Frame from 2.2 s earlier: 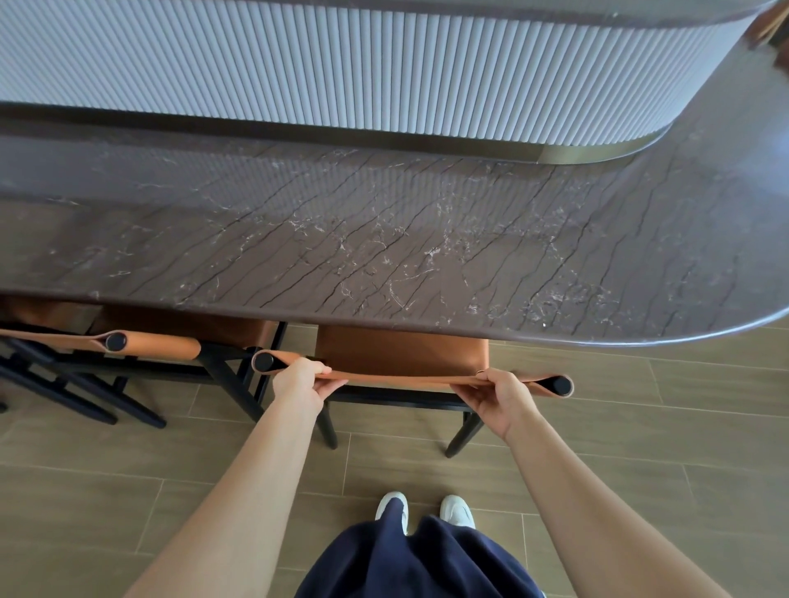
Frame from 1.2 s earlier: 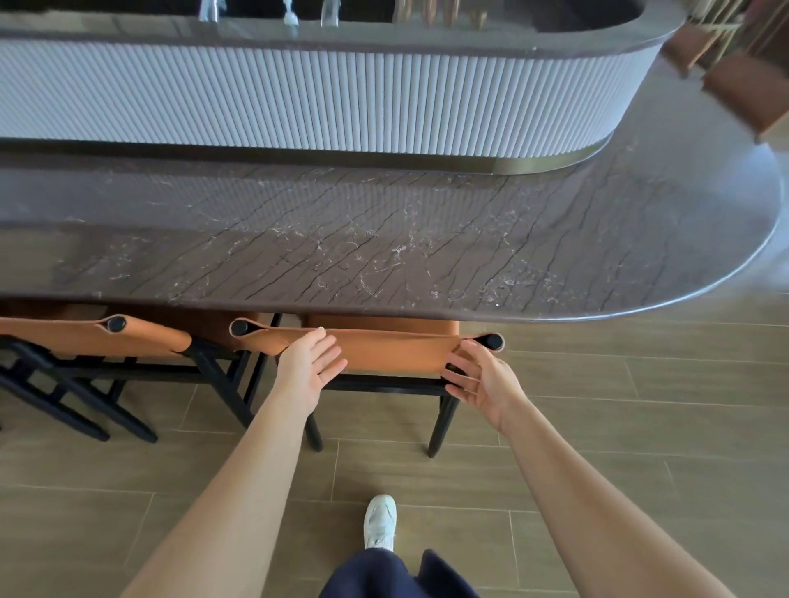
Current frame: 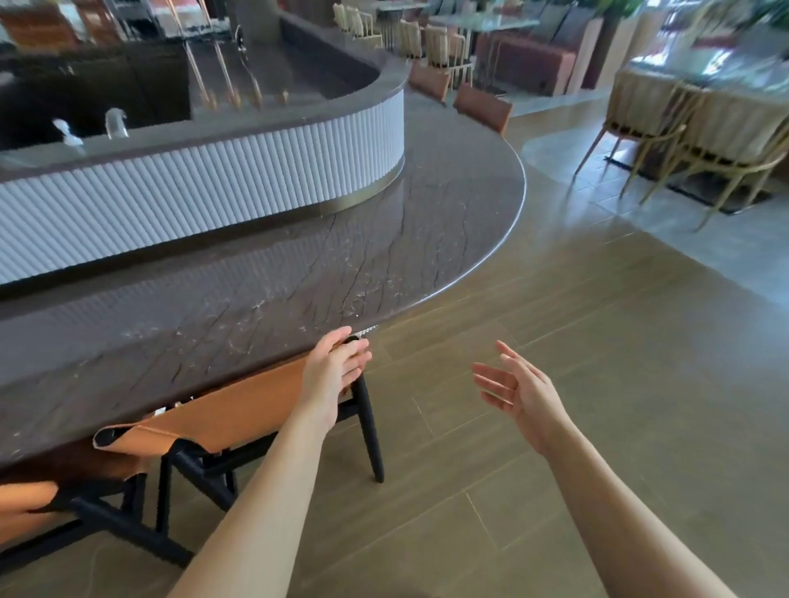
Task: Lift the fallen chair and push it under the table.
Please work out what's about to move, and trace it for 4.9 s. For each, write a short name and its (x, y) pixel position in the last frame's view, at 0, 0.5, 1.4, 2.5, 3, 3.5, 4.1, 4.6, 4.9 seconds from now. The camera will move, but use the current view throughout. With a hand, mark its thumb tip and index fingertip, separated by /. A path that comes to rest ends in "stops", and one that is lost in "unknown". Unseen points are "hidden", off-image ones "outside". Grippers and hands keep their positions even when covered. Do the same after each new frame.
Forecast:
left hand: (355, 345)/(353, 328) (496, 302)/(500, 282) (605, 232)/(606, 223) (620, 148)/(621, 140) (607, 132)/(606, 126) (582, 110)/(581, 105) (568, 91)/(566, 87) (554, 82)/(550, 83) (534, 79)/(528, 84)
right hand: (499, 358)/(492, 341) (639, 328)/(631, 311) (723, 262)/(712, 251) (692, 156)/(683, 153) (666, 135)/(658, 133) (628, 112)/(621, 110) (602, 89)/(595, 88) (581, 81)/(575, 81) (559, 76)/(554, 77)

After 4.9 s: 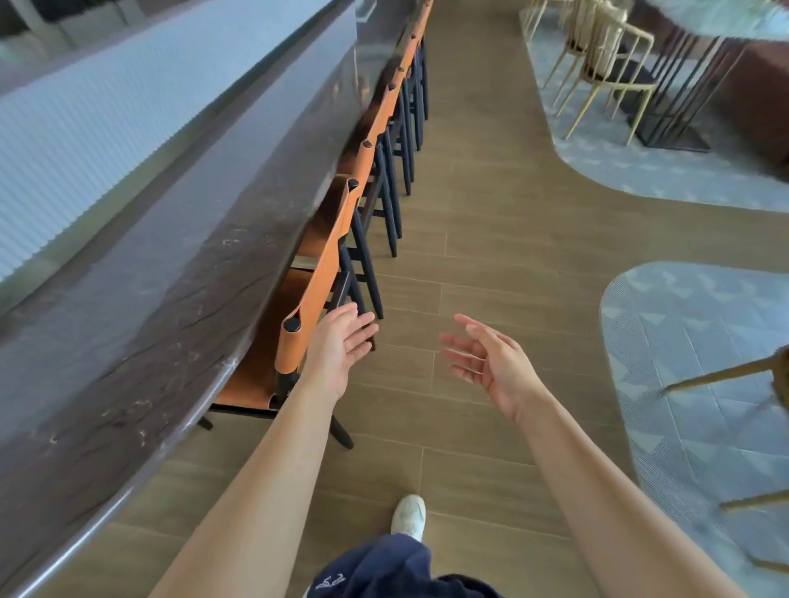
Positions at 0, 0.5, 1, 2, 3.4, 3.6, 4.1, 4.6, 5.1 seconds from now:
left hand: (352, 306)/(358, 302) (345, 256)/(354, 260) (347, 260)/(351, 259) (295, 283)/(300, 298) (301, 319)/(288, 323) (293, 313)/(287, 315) (295, 272)/(299, 288) (366, 193)/(369, 199) (381, 146)/(384, 156)
right hand: (466, 324)/(452, 315) (442, 239)/(430, 236) (432, 207)/(420, 208) (339, 211)/(340, 222) (329, 242)/(323, 239) (325, 239)/(323, 240) (341, 206)/(341, 223) (399, 141)/(392, 156) (415, 119)/(409, 131)

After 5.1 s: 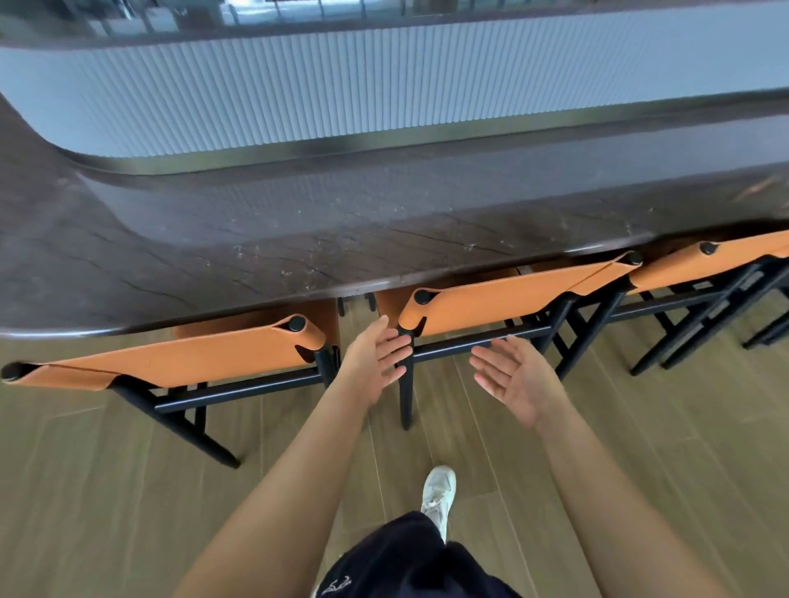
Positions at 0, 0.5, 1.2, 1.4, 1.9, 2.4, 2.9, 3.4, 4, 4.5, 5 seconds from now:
orange leather chair with black legs: (505, 300) (505, 300) (493, 313) (484, 318) (476, 320) (475, 320) (475, 311) stops
left hand: (389, 321)/(401, 333) (449, 289)/(442, 308) (450, 294)/(444, 291) (439, 305)/(431, 298) (421, 309)/(410, 303) (424, 312)/(415, 306) (425, 303)/(416, 297) (420, 305)/(412, 299) (425, 286)/(432, 301) (551, 290)/(542, 299) (705, 297)/(681, 306)
right hand: (504, 339)/(487, 341) (532, 286)/(524, 298) (546, 269)/(543, 276) (543, 281)/(537, 281) (525, 284)/(526, 277) (529, 289)/(530, 279) (527, 280)/(527, 273) (523, 283)/(522, 278) (550, 277)/(541, 289) (697, 294)/(668, 299) outside

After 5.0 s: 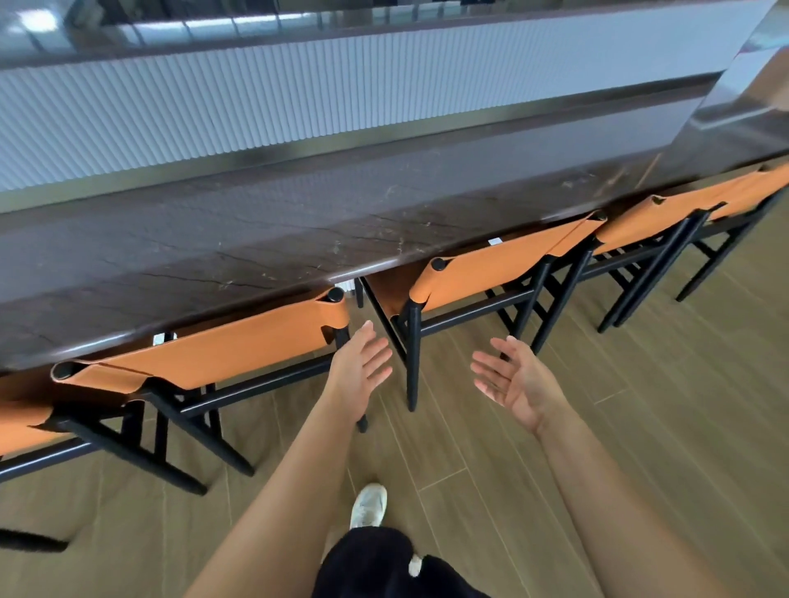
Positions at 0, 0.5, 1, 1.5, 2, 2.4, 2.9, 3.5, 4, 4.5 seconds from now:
orange leather chair with black legs: (499, 264) (499, 264) (499, 264) (499, 264) (489, 275) (483, 284) (469, 285) (476, 290) (479, 284) (465, 277)
left hand: (373, 327)/(378, 333) (455, 265)/(452, 280) (472, 251)/(465, 263) (460, 246)/(457, 256) (464, 267)/(456, 260) (450, 280)/(445, 273) (434, 280)/(427, 273) (439, 279)/(432, 274) (446, 276)/(438, 271) (444, 260)/(447, 263)
right hand: (505, 340)/(488, 340) (550, 287)/(538, 294) (546, 250)/(539, 261) (545, 231)/(542, 238) (545, 236)/(541, 234) (539, 244)/(536, 237) (525, 248)/(521, 243) (533, 255)/(530, 250) (535, 246)/(533, 240) (545, 223)/(539, 230)

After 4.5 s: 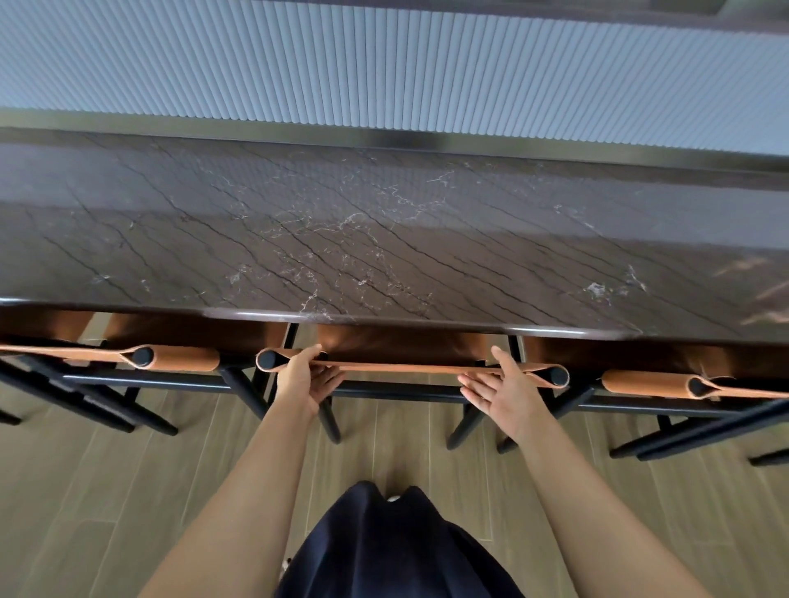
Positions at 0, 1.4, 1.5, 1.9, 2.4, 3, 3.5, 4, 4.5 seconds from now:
orange leather chair with black legs: (703, 387) (703, 387) (703, 387) (703, 387) (703, 387) (703, 387) (703, 387) (725, 395) (730, 397)
left hand: (324, 351)/(325, 358) (549, 463)/(539, 450) (602, 475)/(587, 463) outside/(754, 505) outside/(774, 439) (775, 383)/(748, 389) (737, 370)/(719, 376) (739, 392)/(726, 380) (738, 390)/(717, 377)
right hand: (489, 355)/(485, 356) outside/(719, 572) outside/(777, 595) outside outside outside outside outside outside

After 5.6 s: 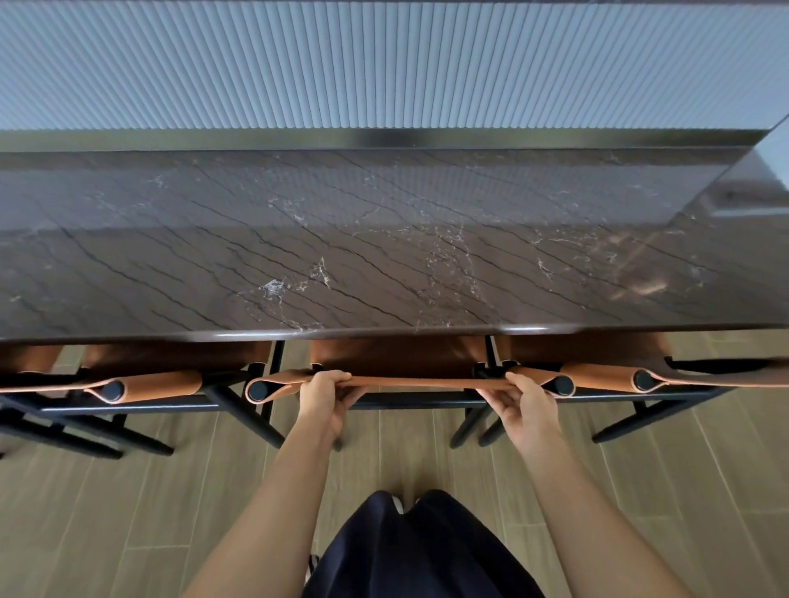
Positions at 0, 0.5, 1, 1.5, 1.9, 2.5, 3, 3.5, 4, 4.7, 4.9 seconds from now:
orange leather chair with black legs: (678, 379) (678, 379) (678, 379) (678, 379) (678, 379) (678, 379) (694, 382) (724, 388) (731, 389) (749, 370) (746, 370)
left hand: (352, 379)/(346, 372) (369, 363)/(365, 366) (499, 402)/(463, 405) (604, 397)/(559, 398) (701, 378)/(653, 383) (683, 363)/(660, 371) (679, 382)/(653, 372) (703, 386)/(684, 373) (708, 384)/(700, 374) (734, 369)/(734, 362) (730, 369)/(729, 364)
right hand: (502, 378)/(505, 375) (541, 390)/(530, 394) (669, 422)/(643, 419) (761, 447)/(728, 433) outside outside outside outside outside outside outside

